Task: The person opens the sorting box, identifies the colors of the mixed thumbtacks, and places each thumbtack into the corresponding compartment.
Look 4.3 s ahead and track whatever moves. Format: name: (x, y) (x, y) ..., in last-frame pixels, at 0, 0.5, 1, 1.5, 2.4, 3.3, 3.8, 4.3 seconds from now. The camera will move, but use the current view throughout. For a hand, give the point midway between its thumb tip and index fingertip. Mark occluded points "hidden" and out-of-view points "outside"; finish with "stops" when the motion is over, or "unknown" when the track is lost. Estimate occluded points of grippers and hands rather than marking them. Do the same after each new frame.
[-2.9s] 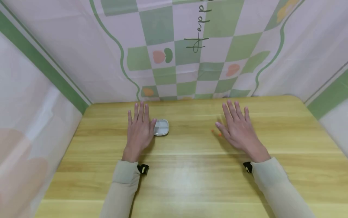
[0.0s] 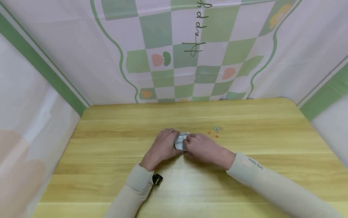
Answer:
right hand: (194, 148) (194, 145) (195, 142) (193, 137) (192, 127) (192, 125) (194, 121) (208, 120)

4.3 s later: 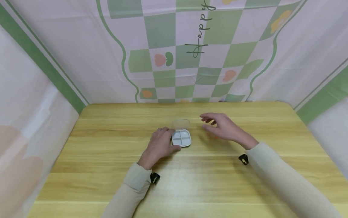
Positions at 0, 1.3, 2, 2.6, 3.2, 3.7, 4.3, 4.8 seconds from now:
orange thumbtack: (216, 137) (216, 137) (216, 136) (214, 132) (205, 127) (197, 127) (190, 128) (186, 129)
right hand: (208, 121) (223, 137) (224, 138) (222, 132) (212, 128) (204, 128) (197, 129) (193, 131)

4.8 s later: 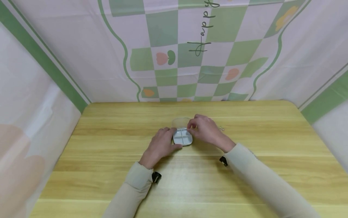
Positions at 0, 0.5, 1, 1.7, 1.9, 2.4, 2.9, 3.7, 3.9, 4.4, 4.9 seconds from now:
right hand: (195, 131) (194, 132) (194, 132) (193, 132) (194, 131) (198, 131) (205, 129) (217, 131) stops

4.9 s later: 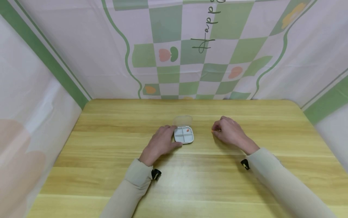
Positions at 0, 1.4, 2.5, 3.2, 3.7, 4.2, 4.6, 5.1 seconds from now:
orange thumbtack: (212, 130) (208, 127) (192, 129) (188, 130) stops
right hand: (220, 131) (216, 128) (200, 130) (196, 131) unknown

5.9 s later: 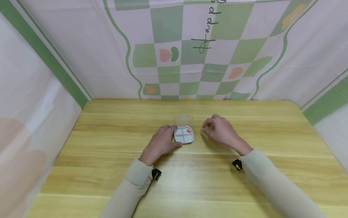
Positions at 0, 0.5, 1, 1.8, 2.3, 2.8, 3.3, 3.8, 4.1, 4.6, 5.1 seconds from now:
silver-white thumbtack: hidden hidden (219, 130) (219, 130) (219, 130) (218, 129) (215, 127) (205, 127) (199, 127) (192, 128) (189, 131)
right hand: (210, 129) (215, 129) (221, 130) (226, 130) (227, 131) (227, 130) (223, 128) (213, 127) (206, 127) (200, 129) (196, 133)

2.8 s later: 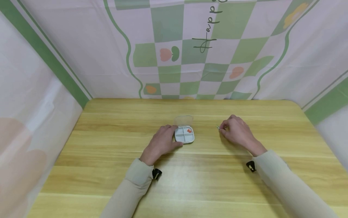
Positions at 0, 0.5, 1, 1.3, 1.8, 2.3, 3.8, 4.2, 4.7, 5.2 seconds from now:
silver-white thumbtack: (219, 129) (215, 127) (205, 127) (199, 127) (193, 128) (189, 131) (188, 137) stops
right hand: (227, 130) (223, 128) (213, 127) (207, 127) (201, 129) (197, 132) (195, 137) (199, 137) (206, 136) (213, 134)

